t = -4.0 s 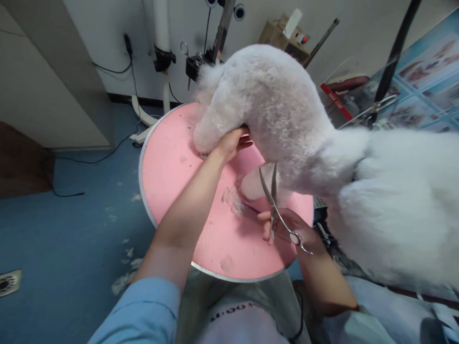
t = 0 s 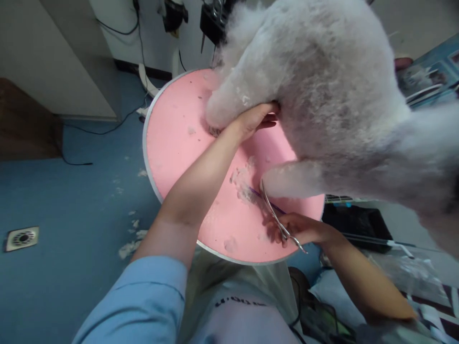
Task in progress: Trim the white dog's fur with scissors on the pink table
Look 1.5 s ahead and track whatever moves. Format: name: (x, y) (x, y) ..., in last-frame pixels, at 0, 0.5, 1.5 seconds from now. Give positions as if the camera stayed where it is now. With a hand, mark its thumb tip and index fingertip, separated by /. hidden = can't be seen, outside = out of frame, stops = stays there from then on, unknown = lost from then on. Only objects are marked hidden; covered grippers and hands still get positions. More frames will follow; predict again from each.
curved silver grooming scissors: (277, 219) (281, 222) (287, 217)
right hand: (289, 250)/(267, 235) (290, 248)/(279, 239) (300, 243)/(292, 236)

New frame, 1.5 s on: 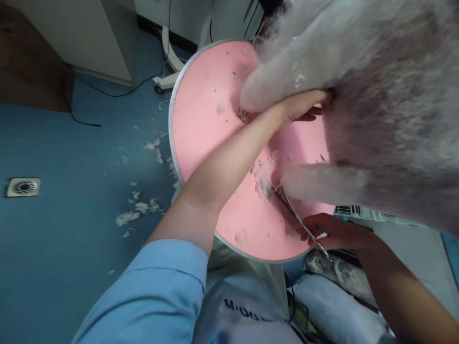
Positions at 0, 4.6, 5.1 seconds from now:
left hand: (329, 98)/(331, 103) outside outside

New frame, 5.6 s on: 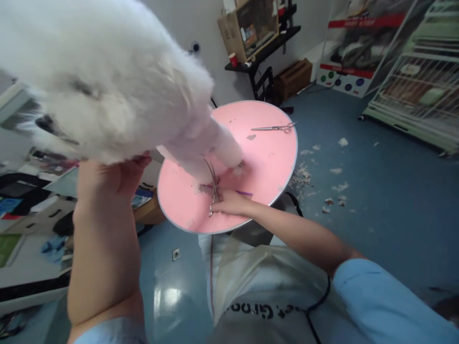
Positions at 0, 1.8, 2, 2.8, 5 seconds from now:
curved silver grooming scissors: hidden (221, 188) (219, 190) (210, 199) (207, 196)
left hand: (136, 139)/(128, 128) (119, 136)/(122, 145) unknown

